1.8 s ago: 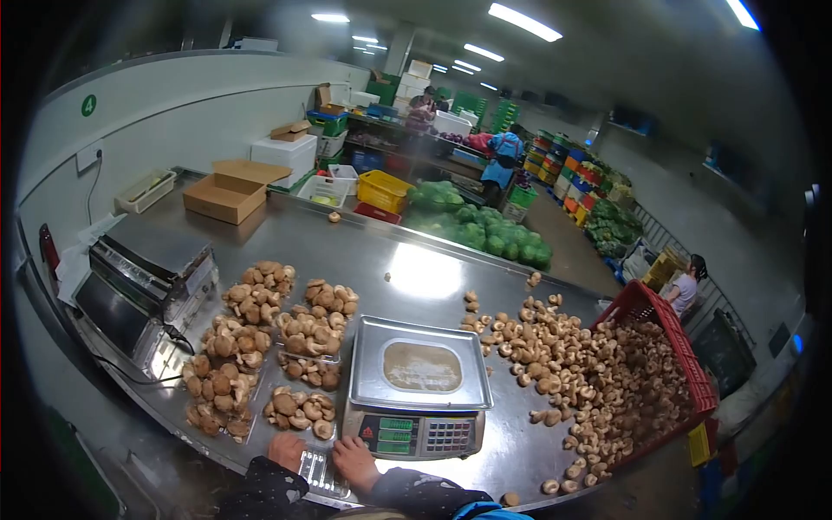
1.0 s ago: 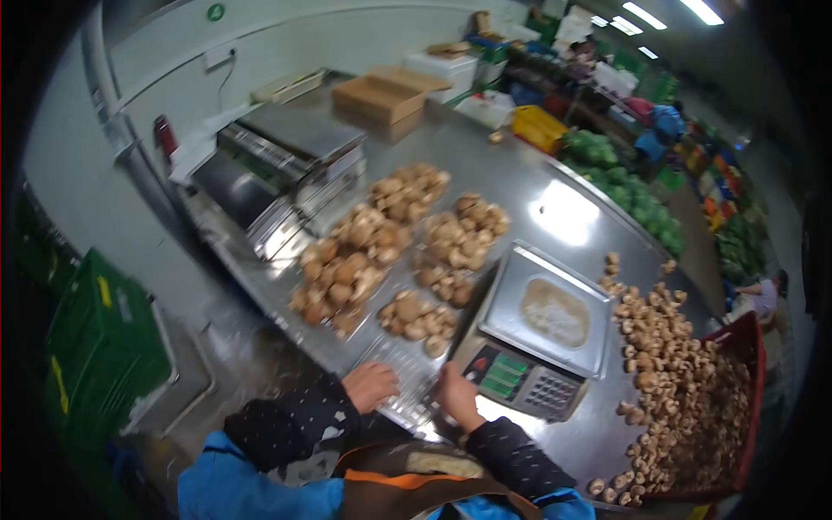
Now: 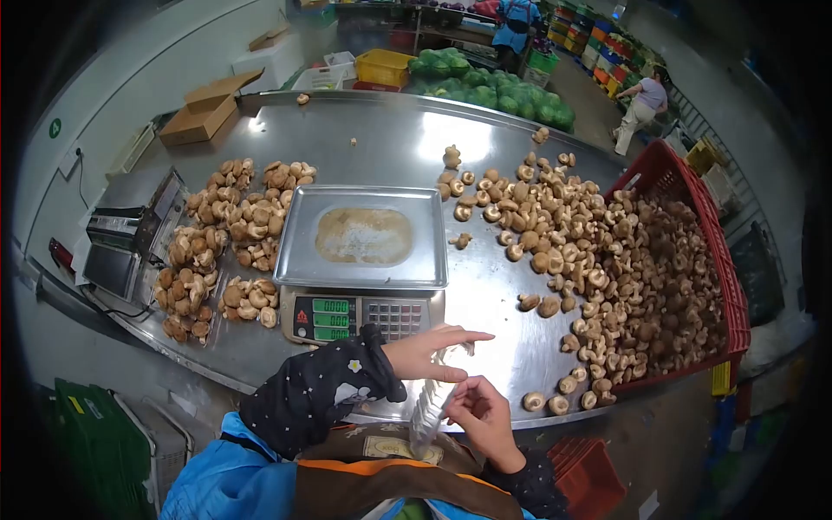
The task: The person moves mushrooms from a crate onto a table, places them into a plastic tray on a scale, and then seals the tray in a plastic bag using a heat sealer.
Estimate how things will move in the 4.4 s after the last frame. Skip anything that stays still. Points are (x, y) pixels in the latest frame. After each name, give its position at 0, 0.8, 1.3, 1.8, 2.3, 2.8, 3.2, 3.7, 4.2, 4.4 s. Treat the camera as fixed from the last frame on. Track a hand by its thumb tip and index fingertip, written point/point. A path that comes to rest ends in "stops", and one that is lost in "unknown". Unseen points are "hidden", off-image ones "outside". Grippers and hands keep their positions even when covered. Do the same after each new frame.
stack of clear plastic trays: (430, 407) (446, 396) (510, 372) (471, 378) stops
clear plastic tray for mushrooms: hidden hidden (577, 317) (486, 265) (577, 261) (563, 282) (524, 273) (385, 242) (367, 218) (377, 222)
left hand: (464, 380)/(488, 334) (485, 364)/(493, 321) (518, 383)/(530, 317) (477, 290)/(484, 293) (563, 267)/(566, 257) (550, 296)/(552, 285) (504, 295)/(510, 286) (354, 239)/(348, 222) (364, 228)/(363, 224) (372, 239)/(371, 232)
right hand: (449, 403)/(453, 395) (482, 373)/(474, 372) (559, 330)/(556, 339) (569, 381)/(569, 381) (558, 398)/(559, 393) (563, 395)/(566, 389) (551, 316)/(559, 285) (429, 253)/(425, 222) (382, 265)/(374, 227) (396, 255)/(397, 229)

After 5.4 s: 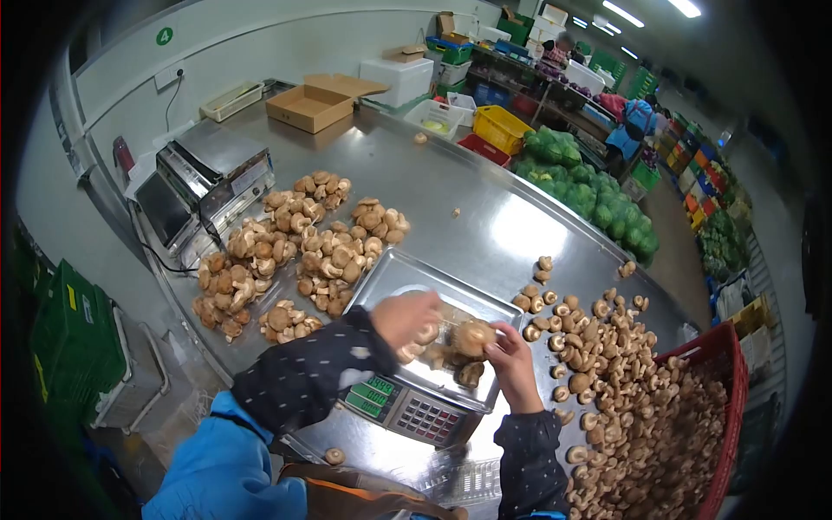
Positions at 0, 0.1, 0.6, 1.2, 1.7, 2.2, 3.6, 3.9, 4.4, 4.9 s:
clear plastic tray for mushrooms: (445, 348) (445, 348) (445, 348) (447, 353) (446, 357) (284, 369) (264, 364) stops
clear plastic tray for mushrooms: hidden hidden hidden hidden hidden hidden (447, 469) (541, 475) (571, 476) (584, 478)
left hand: (436, 322)/(433, 315) (398, 314)/(393, 311) (278, 483)/(281, 468) (433, 372)/(437, 306) (440, 354)/(419, 311) (266, 364)/(266, 336) (419, 473)/(428, 458) (532, 472)/(538, 460) (562, 478)/(567, 476) (584, 477)/(586, 470)
right hand: (486, 348)/(490, 326) (457, 340)/(458, 319) (489, 345)/(477, 315) (479, 336)/(488, 321) (487, 370)/(502, 341) (314, 396)/(325, 366) (479, 459)/(481, 454) (564, 492)/(581, 483) outside outside

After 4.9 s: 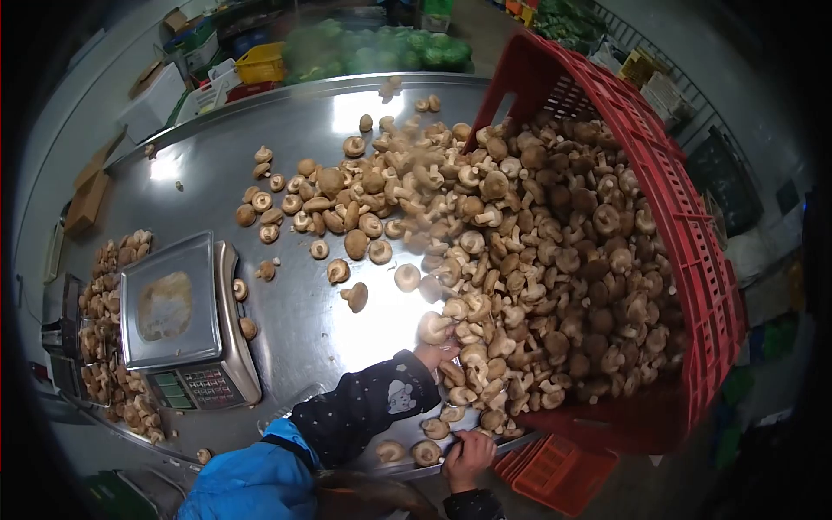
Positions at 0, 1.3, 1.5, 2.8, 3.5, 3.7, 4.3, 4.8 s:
clear plastic tray for mushrooms: (463, 348) (157, 310) (158, 311) (138, 323) (107, 364) (111, 355) (114, 351) (116, 365)
left hand: (459, 348)/(461, 337) (142, 329)/(140, 314) (148, 354)/(150, 340) (100, 354)/(116, 331) (107, 378)/(88, 339) (111, 374)/(96, 335) (118, 371)/(99, 335) (139, 441)/(143, 433)
right hand: (459, 444)/(460, 437) (181, 311)/(174, 277) (191, 307)/(178, 272) (178, 317)/(182, 285) (114, 367)/(112, 347) (122, 360)/(116, 342) (119, 366)/(123, 337) (176, 420)/(170, 408)

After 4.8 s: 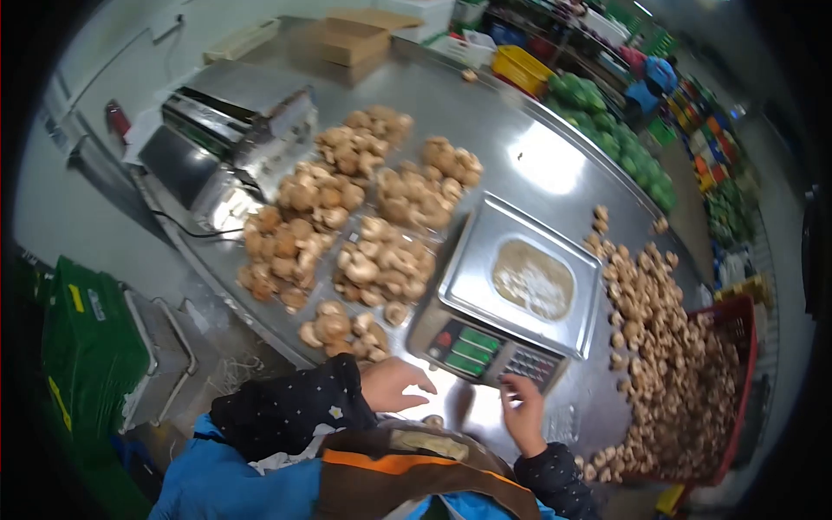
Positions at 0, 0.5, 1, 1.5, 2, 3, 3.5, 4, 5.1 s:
stack of clear plastic trays: (562, 422) (544, 430) (559, 437) (552, 445) (547, 431) (551, 416) stops
clear plastic tray for mushrooms: hidden hidden hidden hidden hidden (622, 377) (637, 391) (646, 395) (556, 292)
left hand: (423, 400)/(431, 390) (522, 437)/(528, 424) (554, 428)/(553, 425) (545, 426)/(541, 424) (541, 416)/(538, 413) (609, 373)/(610, 376) (631, 389)/(630, 380) (635, 405)/(639, 392) (546, 296)/(546, 258)
right hand: (503, 395)/(505, 381) (565, 415)/(564, 406) (569, 425)/(566, 428) (571, 426)/(567, 426) (563, 425)/(563, 418) (608, 465)/(613, 462) (606, 468)/(608, 464) (610, 464)/(615, 461) (583, 327)/(586, 331)

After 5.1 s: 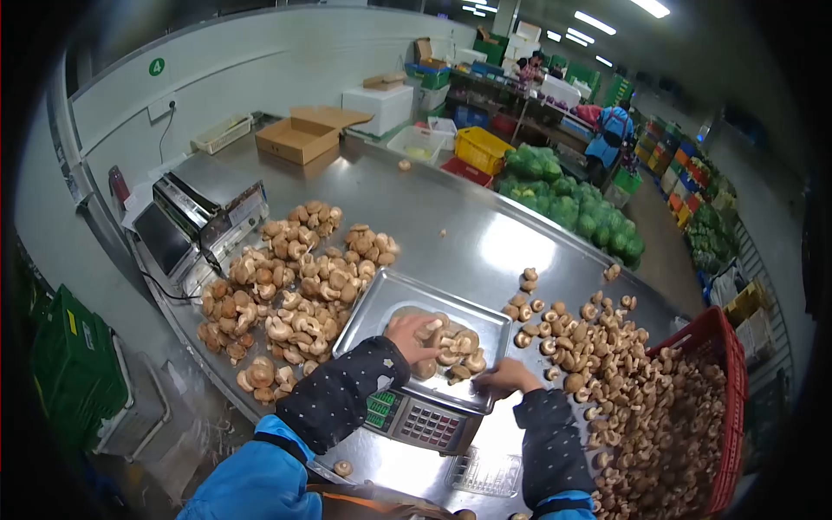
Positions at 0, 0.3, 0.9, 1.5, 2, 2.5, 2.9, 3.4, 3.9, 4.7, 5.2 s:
left hand: (437, 353)/(435, 319) (407, 298)/(413, 300) (430, 359)/(427, 308) (421, 339)/(407, 302) (395, 331)/(390, 313) (432, 389)/(451, 329) (425, 391)/(447, 344) (417, 368)/(416, 312) (441, 345)/(427, 319) (424, 331)/(408, 312) (422, 338)/(407, 319)
right hand: (480, 380)/(490, 385) (472, 317)/(479, 304) (450, 299)/(453, 287) (519, 348)/(523, 332) (515, 381)/(527, 362) (471, 352)/(475, 341) (469, 364)/(478, 350) (589, 437)/(604, 431) (536, 414)/(546, 397) (476, 408)/(484, 385) (424, 488)/(415, 471)

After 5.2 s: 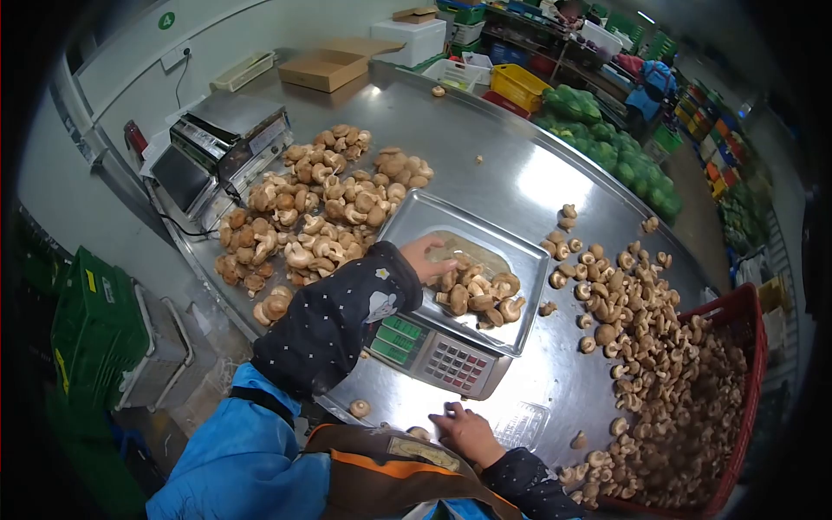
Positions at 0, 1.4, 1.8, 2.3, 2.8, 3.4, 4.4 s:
clear plastic tray for mushrooms: (477, 291) (485, 297) (494, 297) (428, 332) (278, 417) (154, 344) (226, 107)
left hand: (456, 266)/(440, 245) (476, 297)/(452, 247) (474, 308)/(455, 259) (410, 335)/(395, 276) (268, 439)/(247, 401) (145, 363)/(137, 329) (214, 112)/(231, 98)
right hand: (444, 436)/(436, 416) (525, 316)/(535, 299) (532, 307)/(534, 292) (450, 339)/(460, 321) (303, 414)/(314, 407) (161, 330)/(163, 317) (223, 100)/(239, 94)

